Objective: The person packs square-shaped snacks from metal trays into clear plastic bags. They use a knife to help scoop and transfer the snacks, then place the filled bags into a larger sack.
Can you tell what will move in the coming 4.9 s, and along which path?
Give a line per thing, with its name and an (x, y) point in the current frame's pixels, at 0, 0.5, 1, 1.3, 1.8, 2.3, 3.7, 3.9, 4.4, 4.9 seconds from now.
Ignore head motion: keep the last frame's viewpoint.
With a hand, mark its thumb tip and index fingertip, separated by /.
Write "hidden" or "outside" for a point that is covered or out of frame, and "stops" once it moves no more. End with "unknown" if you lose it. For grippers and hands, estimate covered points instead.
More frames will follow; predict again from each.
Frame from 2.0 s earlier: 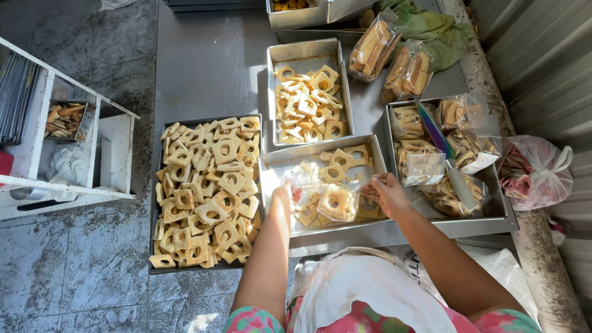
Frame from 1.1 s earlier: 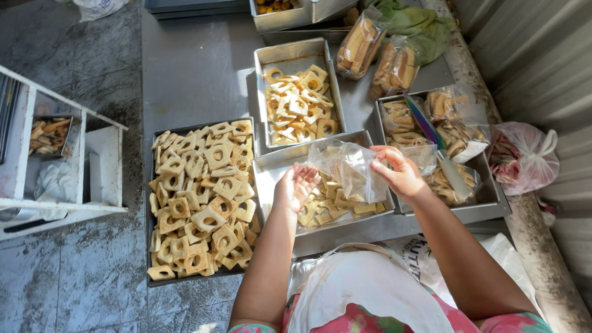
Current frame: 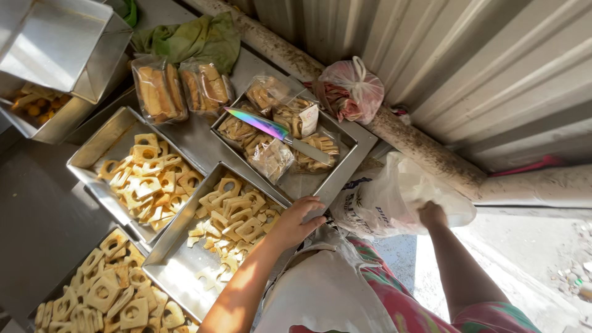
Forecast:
handful of square snacks: hidden hidden hidden (226, 242) (227, 237) (194, 206) hidden hidden hidden hidden
handful of square snacks: hidden hidden hidden hidden (204, 261) (133, 233) hidden hidden hidden hidden
handful of square snacks: hidden hidden hidden hidden hidden hidden (207, 202) (215, 205) (205, 218) (167, 184)
left hand: (324, 220)/(323, 205) (239, 234)/(239, 227) (216, 253)/(201, 240) (225, 256)/(211, 238) (218, 271)/(208, 258) (139, 239)/(130, 234) (202, 216)/(189, 199) (209, 223)/(199, 205) (218, 235)/(193, 213) (189, 233)/(181, 219)
right hand: (414, 204)/(422, 204) (392, 186)/(399, 177) (324, 213)/(321, 205) (240, 255)/(219, 227) (241, 244)/(231, 231) (193, 201)/(196, 193) (222, 203)/(198, 189) (228, 212)/(211, 197) (220, 231)/(196, 209) (177, 186)/(162, 177)

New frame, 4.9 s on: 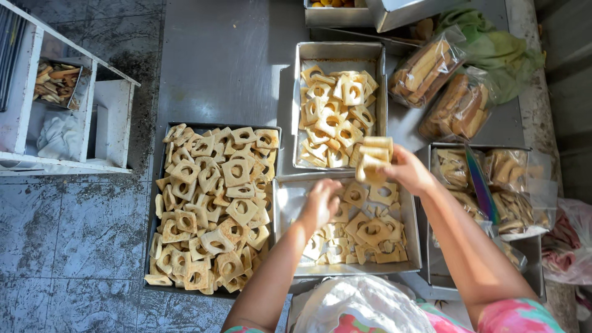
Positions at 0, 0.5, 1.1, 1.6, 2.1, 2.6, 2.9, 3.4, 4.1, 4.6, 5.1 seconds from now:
handful of square snacks: (374, 159) (336, 66) hidden hidden hidden hidden hidden hidden hidden hidden hidden
handful of square snacks: hidden hidden (346, 187) (332, 204) (305, 216) (303, 218) (301, 219) (302, 216) (306, 220) (303, 214) (302, 186)
handful of square snacks: hidden hidden hidden (371, 230) (354, 236) (348, 233) (358, 220) (380, 221) (359, 210) (373, 187) (376, 190)
left hand: (336, 201)/(343, 185) (347, 203)/(351, 194) (341, 210)/(347, 192) (338, 229)/(331, 208) (311, 237)/(302, 220) (309, 239)/(301, 225) (307, 238)/(302, 223) (307, 238)/(302, 224) (309, 241)/(304, 227) (309, 233)/(303, 221) (305, 207)/(300, 192)
right hand: (381, 171)/(373, 149) (349, 62)/(340, 67) (394, 193)/(390, 187) (371, 237)/(376, 232) (354, 241)/(358, 236) (349, 233)/(355, 219) (360, 215)/(361, 202) (390, 216)/(381, 199) (359, 211)/(363, 193) (378, 185)/(383, 176) (385, 190)/(384, 182)

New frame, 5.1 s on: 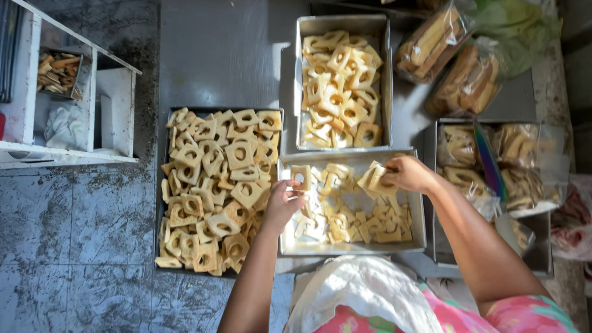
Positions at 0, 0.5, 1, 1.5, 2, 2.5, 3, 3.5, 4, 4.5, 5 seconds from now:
iridescent kitchen knife: (498, 187) (498, 187) (498, 187) (498, 187) (484, 192) (483, 260) (450, 245) (419, 196) (481, 198) (450, 190) (450, 190)
clear plastic snack bag: (469, 190) (469, 190) (469, 190) (469, 190) (449, 187) (448, 171) (413, 164) (408, 197) (362, 190) (368, 189) (360, 180)
handful of square snacks: (301, 178) (314, 58) hidden hidden hidden hidden hidden hidden hidden hidden hidden
handful of square snacks: (376, 179) (368, 36) hidden hidden hidden hidden hidden hidden hidden hidden hidden
left hand: (304, 199)/(298, 184) (326, 75)/(313, 61) (321, 82)/(316, 68) (343, 178)/(346, 173) (457, 227)/(464, 197) (459, 187)/(464, 184) (434, 178)/(425, 176) (425, 243)/(424, 239) (361, 216)/(364, 209) (367, 207)/(365, 203) (353, 177)/(352, 181)
right hand: (385, 179)/(385, 171) (377, 35)/(374, 37) (399, 69)/(397, 61) (461, 206)/(467, 196) (494, 248)/(515, 233) (486, 324)/(501, 317) (461, 319)/(478, 302) (437, 269)/(451, 249) (472, 231)/(493, 218) (379, 230)/(387, 210) (357, 228)/(361, 227)

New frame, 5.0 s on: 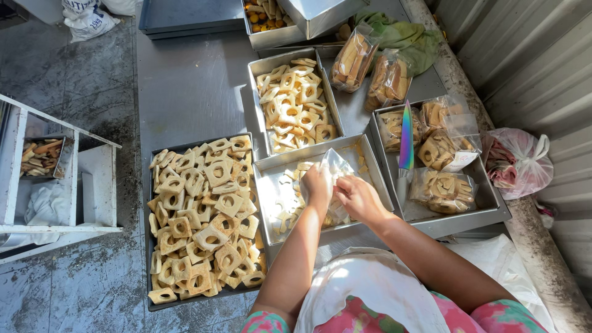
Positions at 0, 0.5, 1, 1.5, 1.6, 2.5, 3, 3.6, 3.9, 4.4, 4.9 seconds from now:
clear plastic snack bag: (335, 182) (322, 198) (331, 198) (335, 188) (333, 186) (572, 304) (495, 261) hidden hidden hidden hidden
handful of square snacks: hidden hidden hidden hidden hidden hidden hidden hidden (309, 197) (311, 175) (285, 160)
left hand: (323, 163)/(324, 169) (287, 172)/(291, 177) (292, 186)/(299, 188) (293, 171)/(296, 178) (289, 170)/(293, 177) (422, 233)/(419, 234) (370, 234)/(373, 237) (306, 213)/(308, 206) (307, 206)/(305, 200) (327, 198)/(317, 179) (288, 169)/(282, 169)
right hand: (335, 196)/(339, 195) (360, 186)/(357, 192) (354, 179)/(333, 187) (359, 165)/(338, 184) (362, 166)/(339, 182) (548, 311)/outside (486, 267)/(507, 280) (511, 258)/(519, 253) (389, 215)/(390, 206) (335, 189)/(348, 170) (343, 187)/(351, 169)

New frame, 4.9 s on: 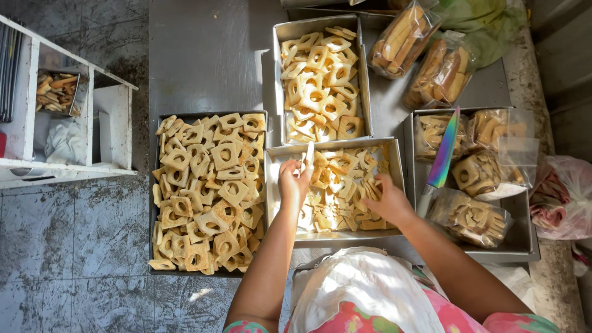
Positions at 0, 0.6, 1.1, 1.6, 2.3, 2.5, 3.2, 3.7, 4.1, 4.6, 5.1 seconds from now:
iridescent kitchen knife: (438, 171) (438, 171) (438, 171) (438, 171) (438, 171) (438, 171) (438, 171) (442, 173) (468, 189) (495, 217) (440, 225)
clear plastic snack bag: (437, 137) (437, 137) (437, 137) (437, 137) (437, 137) (437, 137) (437, 137) (437, 137) (449, 131) (454, 123) (409, 151)
handful of square snacks: (307, 158) (309, 125) hidden hidden hidden hidden hidden hidden hidden hidden hidden
handful of square snacks: (369, 190) (373, 119) (362, 107) (354, 104) hidden hidden hidden hidden hidden hidden hidden
left hand: (308, 169)/(302, 167) (316, 140)/(310, 129) (319, 185)/(325, 170) (323, 179)/(320, 169) (327, 87)/(325, 75) (333, 144)/(340, 140) (346, 218)/(354, 197) (365, 201)/(365, 185) (444, 134)/(417, 139) (452, 110)/(454, 109) (420, 129)/(424, 128)
right hand: (365, 199)/(379, 179) (369, 123)/(390, 102) (359, 132)/(356, 106) (355, 172)/(353, 161) (356, 106)/(354, 101) (341, 166)/(345, 154) (374, 122)/(370, 115) (427, 192)/(449, 177) (454, 201)/(476, 193) (484, 256)/(499, 240) (439, 268)/(450, 250)

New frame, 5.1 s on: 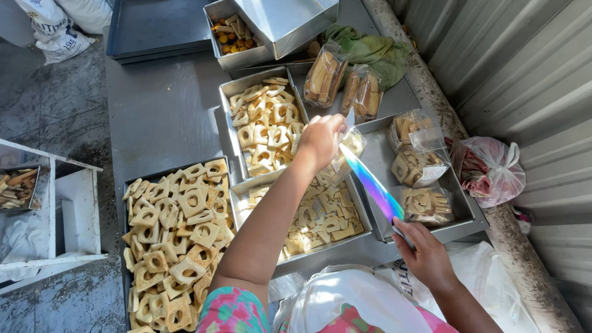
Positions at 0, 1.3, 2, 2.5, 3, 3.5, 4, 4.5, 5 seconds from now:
iridescent kitchen knife: (383, 201) (350, 202) (359, 205) (348, 201) (357, 178) (379, 192) (376, 198) stops
clear plastic snack bag: (344, 153) (331, 177) (324, 207) (335, 214) (336, 213) (306, 210) (312, 204) (308, 215) (307, 210)
left hand: (340, 130)/(343, 128) (365, 200)/(361, 201) (314, 211)/(316, 202) (323, 218)/(327, 213) (318, 223)/(326, 215) (298, 204)/(288, 217) (295, 187)/(301, 193) (251, 194)/(259, 201) (257, 215)/(262, 218)
right hand: (394, 237)/(395, 217) (363, 235)/(360, 218) (381, 227)/(377, 212) (369, 221)/(362, 207) (374, 199)/(373, 190) (371, 214)/(376, 193) (305, 226)/(316, 226) (341, 210)/(344, 218) (332, 213)/(332, 202)

